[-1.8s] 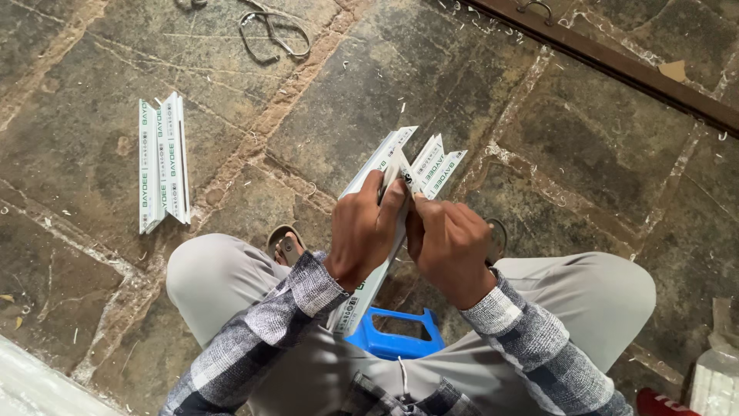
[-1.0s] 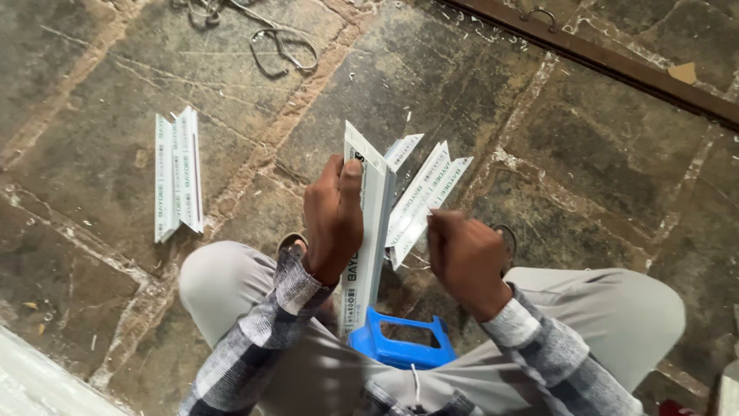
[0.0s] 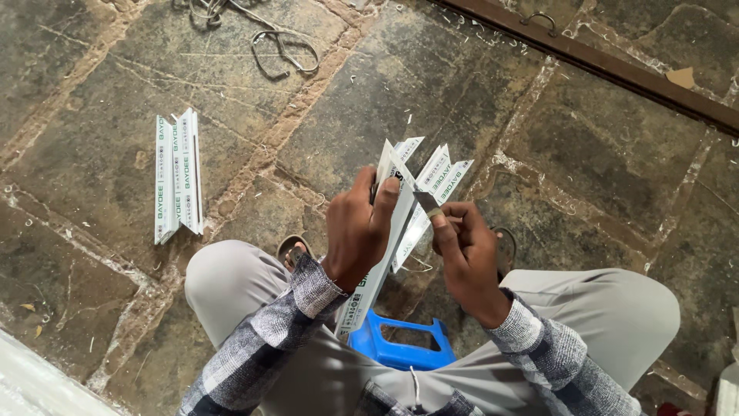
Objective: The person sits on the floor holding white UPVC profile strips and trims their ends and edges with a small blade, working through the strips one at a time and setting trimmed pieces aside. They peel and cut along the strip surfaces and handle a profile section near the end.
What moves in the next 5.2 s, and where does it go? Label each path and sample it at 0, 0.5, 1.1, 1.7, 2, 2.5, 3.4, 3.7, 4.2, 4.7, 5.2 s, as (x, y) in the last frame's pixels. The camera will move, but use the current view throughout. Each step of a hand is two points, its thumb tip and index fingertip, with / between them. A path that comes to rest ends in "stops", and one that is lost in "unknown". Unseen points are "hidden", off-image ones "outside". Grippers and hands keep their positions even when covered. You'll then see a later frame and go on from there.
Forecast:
white mitred UPVC profile strip: (381, 245) (384, 247) (391, 253) (401, 247) (407, 245) (399, 232) (422, 224) (425, 231) (431, 239) (428, 225) (430, 219)
small blade with pale handle: (428, 205) (430, 206) (438, 199) (449, 189) (448, 184) (438, 204) (435, 167) (433, 167) (445, 168) (447, 165) (454, 159)
left hand: (391, 180)/(384, 191) (384, 187)/(381, 201) (404, 192)/(390, 196) (421, 203)/(398, 197) (426, 204)/(397, 197) (388, 180)/(399, 177) (398, 225)/(420, 212) (393, 220)/(410, 206) (389, 198)/(397, 210) (410, 201)/(386, 184) (313, 142)/(310, 137)
right hand: (440, 220)/(437, 220) (437, 221)/(437, 219) (451, 204)/(451, 179) (436, 211)/(439, 203) (436, 204)/(438, 198) (401, 236)/(431, 169) (411, 238)/(429, 173) (413, 241)/(428, 173) (419, 242)/(439, 171) (419, 232)/(443, 168) (422, 228)/(450, 165)

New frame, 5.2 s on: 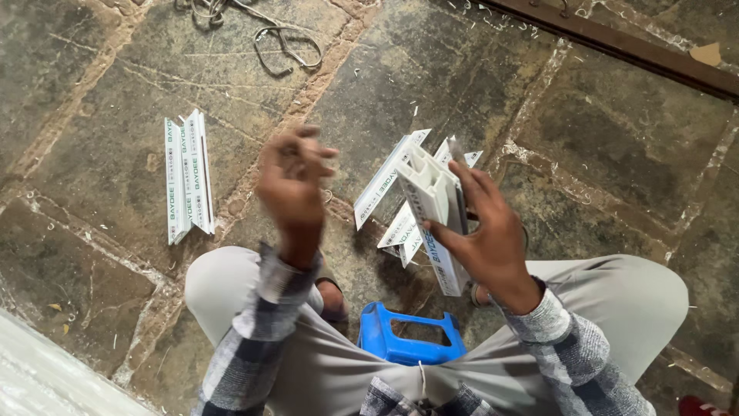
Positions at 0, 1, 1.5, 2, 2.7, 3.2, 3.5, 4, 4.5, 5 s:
white mitred UPVC profile strip: (433, 217) (414, 228) (391, 170) (376, 161) (386, 151) (377, 151) (368, 159) stops
white mitred UPVC profile strip: (197, 172) (197, 172) (197, 172) (197, 172) (197, 172) (197, 172) (197, 172) (195, 159) (246, 149) (454, 135)
small blade with pale handle: (457, 155) (427, 214) (412, 243) (434, 246) (424, 234) (434, 243) (425, 236) (438, 253) (428, 162) (547, 162)
left hand: (313, 143)/(310, 138) (388, 211)/(405, 189) (378, 200)/(383, 186) (349, 180)/(348, 168) (378, 179)/(377, 153) (398, 194)/(367, 155) (350, 172)/(325, 153) (211, 193)/(180, 189) (272, 147)/(269, 154) (376, 178)/(381, 135)
right hand: (426, 226)/(453, 161) (398, 263)/(416, 211) (391, 272)/(397, 215) (420, 268)/(418, 233) (412, 258)/(411, 226) (426, 266)/(421, 233) (425, 260)/(418, 234) (436, 268)/(431, 249) (393, 177)/(390, 162) (574, 155)/(550, 142)

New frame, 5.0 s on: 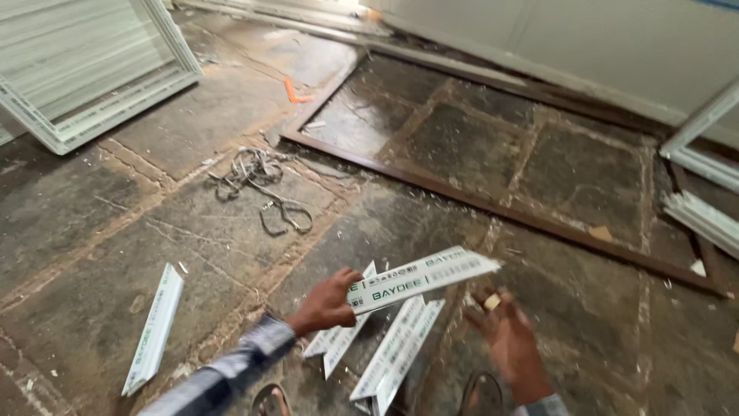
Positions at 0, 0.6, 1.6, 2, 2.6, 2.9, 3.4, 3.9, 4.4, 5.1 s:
white mitred UPVC profile strip: (416, 278) (345, 268) (216, 295) (213, 294) (178, 281) (222, 275) (223, 277) (231, 273) (237, 267) (258, 254)
small blade with pale handle: (492, 303) hidden (389, 334) (380, 334) (386, 345) (388, 349) (384, 350) (405, 331) (384, 354) (389, 361)
left hand: (351, 317)/(357, 280) (319, 286)/(301, 245) (335, 324)/(330, 316) (330, 325)/(322, 316) (283, 294)/(277, 288) (302, 299)/(304, 295) (305, 301)/(300, 295) (324, 312)/(320, 310) (327, 313)/(323, 308) (331, 306)/(330, 301)
right hand: (509, 296)/(491, 287) (437, 356)/(428, 338) (387, 344)/(399, 341) (374, 340)/(386, 337) (388, 354)/(387, 331) (393, 353)/(385, 354) (389, 359)/(379, 358) (400, 337)/(400, 326) (388, 361)/(386, 349) (386, 368)/(386, 358)

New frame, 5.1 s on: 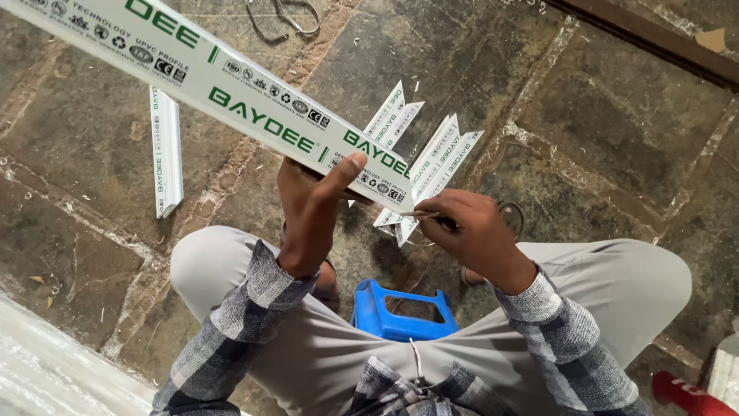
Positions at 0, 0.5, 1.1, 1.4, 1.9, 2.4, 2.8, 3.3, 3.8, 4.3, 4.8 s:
white mitred UPVC profile strip: (237, 90) (262, 82) (343, 109) (344, 101) (383, 187) (382, 211) (386, 231) (388, 232) (371, 219) (374, 219) (406, 234)
small blade with pale handle: (423, 214) (427, 210) hidden hidden hidden (440, 201) (431, 186) (425, 187) (415, 184) (449, 186) (465, 191)
left hand: (356, 160)/(353, 149) (368, 159)/(362, 147) (396, 196)/(387, 176) (399, 207)/(388, 169) (390, 182)/(396, 171) (372, 168)/(390, 163) (408, 180)/(399, 185) (408, 180)/(399, 181) (377, 157)/(376, 166) (379, 155)/(377, 167) (430, 186)/(412, 187)
right hand: (420, 220)/(419, 210) (419, 216)/(425, 204) (521, 135)/(522, 137) (469, 162)/(470, 143) (402, 212)/(410, 202) (435, 215)/(445, 189) (429, 199)/(439, 195) (427, 197)/(432, 185) (425, 204)/(425, 189) (451, 190)/(449, 186) (442, 184)/(454, 167)

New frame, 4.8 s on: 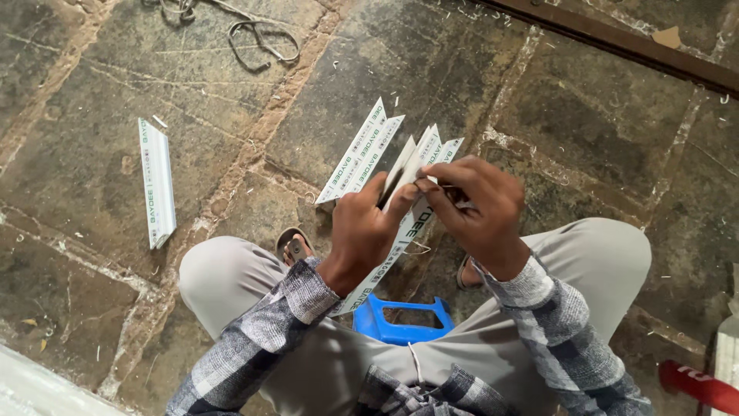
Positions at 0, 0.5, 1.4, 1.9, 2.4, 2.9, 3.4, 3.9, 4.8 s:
white mitred UPVC profile strip: (395, 237) (399, 230) (398, 230) (401, 233) (403, 228) (356, 214) (311, 200) (394, 235) (413, 216)
small blade with pale handle: (445, 188) hidden hidden hidden hidden (409, 181) hidden hidden hidden
left hand: (413, 187)/(396, 192) (413, 191)/(396, 190) (407, 186)/(392, 193) (417, 193)/(395, 195) (423, 194)/(397, 197) (345, 150)/(354, 164) (251, 140)/(321, 163) (398, 249)/(421, 179) (328, 150)/(310, 114)
right hand: (422, 184)/(432, 167) (424, 185)/(419, 171) (417, 183)/(420, 169) (426, 186)/(437, 170) (425, 180)/(440, 170) (430, 193)/(427, 183) (383, 238)/(382, 193) (451, 193)/(430, 179) (446, 197)/(424, 191)

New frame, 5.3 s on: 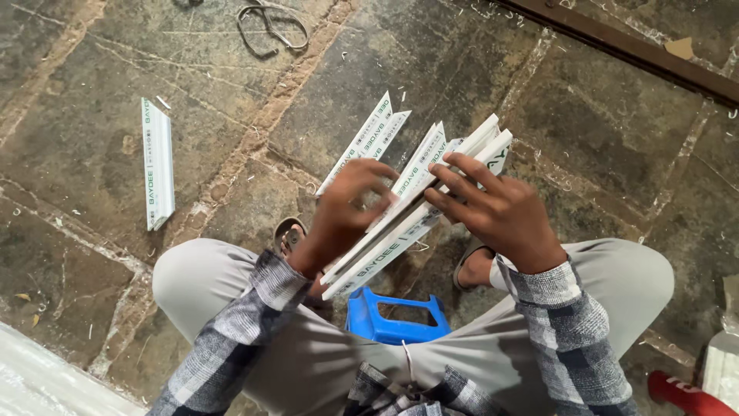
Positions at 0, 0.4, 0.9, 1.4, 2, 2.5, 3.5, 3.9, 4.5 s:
white mitred UPVC profile strip: (416, 217) (393, 230) (385, 229) (387, 224) (375, 224) (383, 239) (373, 231) (375, 232) (385, 241)
small blade with pale handle: hidden hidden hidden hidden (434, 171) (420, 177) (419, 182) (415, 184) (425, 175)
left hand: (393, 196)/(385, 193) (367, 158)/(375, 136) (416, 199)/(427, 163) (434, 209)/(443, 155) (386, 153)/(394, 156) (403, 173)/(412, 173) (365, 159)/(389, 161) (366, 160)/(390, 163) (392, 179)/(407, 178)
right hand: (455, 196)/(428, 187) (430, 209)/(401, 206) (409, 228)/(381, 220) (443, 218)/(431, 209) (445, 191)/(449, 172) (419, 196)/(432, 191) (428, 193)/(428, 183) (425, 196)/(424, 187) (434, 191)/(436, 182)

